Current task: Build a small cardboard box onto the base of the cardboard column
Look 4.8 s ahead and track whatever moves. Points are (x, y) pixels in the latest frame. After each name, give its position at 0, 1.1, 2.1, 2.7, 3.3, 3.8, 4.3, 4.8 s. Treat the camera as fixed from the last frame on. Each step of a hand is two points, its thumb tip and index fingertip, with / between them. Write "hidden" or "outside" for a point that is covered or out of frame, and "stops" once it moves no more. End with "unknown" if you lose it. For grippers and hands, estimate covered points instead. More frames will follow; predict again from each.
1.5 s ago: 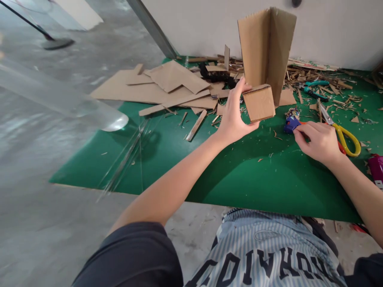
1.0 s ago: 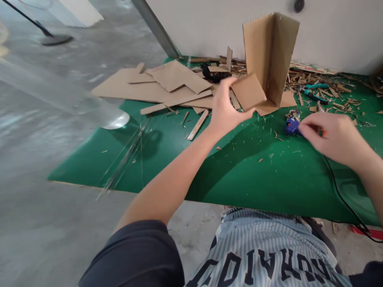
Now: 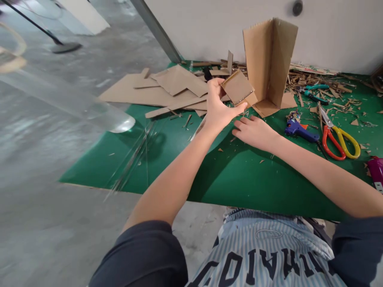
small open cardboard box: (238, 88) (248, 101) (266, 124) (277, 119) (281, 123) (275, 132) stops
thin metal rod: hidden hidden hidden (307, 130) (306, 131) (300, 132) (301, 131) (316, 128)
left hand: (246, 106)/(225, 83) (226, 93)/(254, 103) (250, 130)/(263, 118) (272, 141)/(266, 108) (274, 152)/(270, 108) (272, 145)/(275, 115) (274, 145)/(274, 126) (272, 139)/(274, 131)
right hand: (240, 132)/(239, 135) (281, 138)/(285, 132) (296, 130)/(300, 129) (294, 133)/(296, 124) (292, 131)/(290, 127) (278, 145)/(286, 127) (278, 144)/(285, 122) (311, 121)/(297, 116)

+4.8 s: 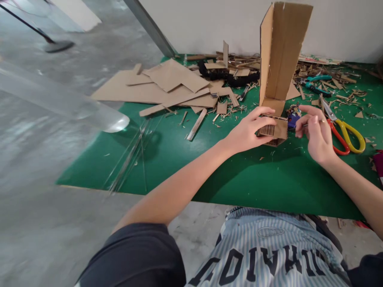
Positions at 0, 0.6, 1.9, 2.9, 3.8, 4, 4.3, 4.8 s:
small open cardboard box: (274, 131) (274, 133) (274, 136) (273, 137) (275, 138) stops
thin metal rod: (319, 122) (296, 91) hidden hidden hidden hidden hidden hidden
left hand: (272, 135)/(274, 126) (280, 146)/(275, 122) (275, 137)/(275, 127) (276, 137)/(275, 129) (271, 126)/(275, 123) stops
right hand: (314, 115)/(299, 110) (293, 87)/(281, 116) (289, 94)/(274, 111) (279, 96)/(269, 113) (285, 85)/(276, 108) (281, 84)/(274, 108) (278, 82)/(273, 109) (272, 87)/(273, 113)

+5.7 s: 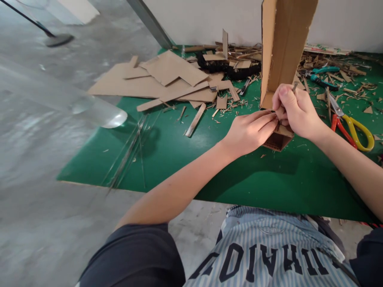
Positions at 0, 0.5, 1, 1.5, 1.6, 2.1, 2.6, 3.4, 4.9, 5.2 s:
small open cardboard box: (278, 137) (273, 131) (271, 131) (271, 131) (271, 131) (272, 131) (271, 130) (274, 125) (268, 143) (231, 80)
thin metal rod: (293, 89) (282, 85) (284, 95) (284, 97) (284, 96) (281, 99) (281, 97) (277, 110) (322, 69) (315, 127)
left hand: (273, 124)/(277, 122) (266, 116)/(272, 111) (265, 118)/(270, 115) (266, 118)/(269, 115) (266, 118)/(270, 114) (266, 118)/(271, 114) (264, 116)/(270, 112) (263, 112)/(273, 85) (277, 123)/(276, 128) (224, 77)/(261, 86)
right hand: (279, 82)/(275, 108) (274, 86)/(275, 78) (280, 92)/(288, 84) (276, 96)/(287, 86) (276, 98)/(286, 86) (272, 100)/(283, 91) (269, 102)/(274, 99) (278, 82)/(276, 97) (347, 6)/(343, 43) (293, 108)/(296, 114)

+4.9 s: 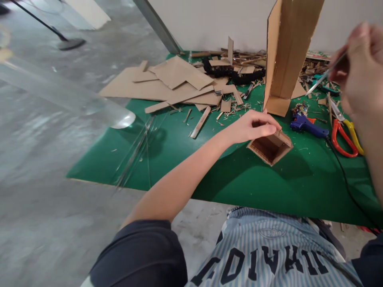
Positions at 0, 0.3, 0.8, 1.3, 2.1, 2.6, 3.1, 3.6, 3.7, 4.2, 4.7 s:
small open cardboard box: (271, 146) (237, 85) (236, 86) (240, 89) (275, 123) (281, 123) stops
thin metal rod: (323, 78) (317, 131) (281, 168) stops
red and yellow scissors: (342, 128) (342, 128) (342, 128) (342, 128) (342, 128) (342, 128) (342, 128) (342, 128) (342, 128) (348, 127) (354, 119)
blue hot glue gun: (306, 125) (306, 125) hidden hidden (304, 124) (310, 118) (312, 109) (312, 115) stops
left hand: (280, 127)/(279, 132) (230, 83)/(264, 91) (233, 86)/(264, 93) (237, 89)/(264, 94) (270, 112)/(275, 101) (278, 131)/(278, 102) (224, 80)/(248, 81) (213, 77)/(251, 85) (211, 76)/(251, 83) (217, 78)/(256, 81) (227, 83)/(257, 88)
right hand: (346, 22)/(343, 53) (295, 112)/(298, 118) (276, 127)/(274, 119) (281, 117)/(280, 120) (310, 133)/(309, 123) (318, 124)/(313, 113) (319, 118)/(317, 106) (323, 116)/(323, 107) (331, 117)/(333, 112) (339, 120)/(342, 114) (341, 112)/(342, 105)

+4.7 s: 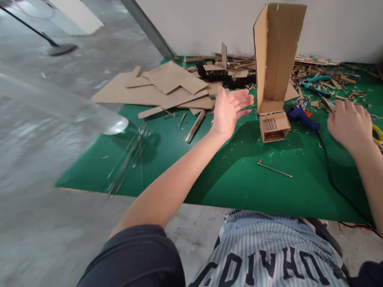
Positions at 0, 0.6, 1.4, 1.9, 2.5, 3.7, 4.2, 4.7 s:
tall cardboard column: (277, 57) (277, 57) (247, 53) (264, 57) (263, 58) (270, 47) stops
printed square cardboard piece: (291, 92) (291, 92) (291, 92) (291, 92) (284, 91) (299, 111) (254, 102) (264, 101)
red and yellow scissors: (342, 120) (355, 125) (355, 125) (355, 125) (355, 125) (355, 125) (355, 125) (346, 123)
left hand: (218, 88)/(249, 92) (261, 123)/(265, 104) (253, 105)/(248, 96) (255, 109)/(249, 98) (250, 113)/(249, 101) (275, 113)/(271, 107) (240, 94)/(244, 100) (258, 110)/(253, 95)
right hand: (331, 113)/(333, 107) (308, 124)/(309, 115) (312, 121)/(315, 116) (301, 106)/(306, 100) (279, 99)/(286, 88) (306, 111)/(298, 109) (321, 118)/(316, 113) (354, 129)/(354, 123)

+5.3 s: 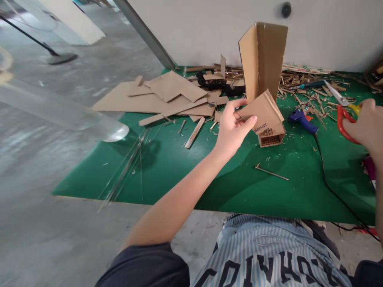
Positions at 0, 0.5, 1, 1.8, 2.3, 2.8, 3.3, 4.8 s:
printed square cardboard piece: (262, 112) (257, 109) (245, 73) (267, 75) (269, 78) (268, 78) (270, 83) (266, 85)
red and yellow scissors: (349, 112) (354, 98) (302, 117) (299, 120) (301, 120) (300, 119) (299, 118) (305, 115)
left hand: (257, 120)/(246, 104) (254, 114)/(244, 105) (245, 71)/(229, 64) (274, 76)/(253, 68) (273, 81)/(258, 71) (272, 81)/(258, 72) (273, 85)/(260, 74) (270, 87)/(258, 72)
right hand: (343, 120)/(362, 113) (334, 103)/(335, 98) (292, 141)/(296, 110) (293, 147)/(288, 113) (292, 145)/(290, 115) (289, 143)/(289, 115) (286, 136)/(289, 117) (295, 135)/(298, 110)

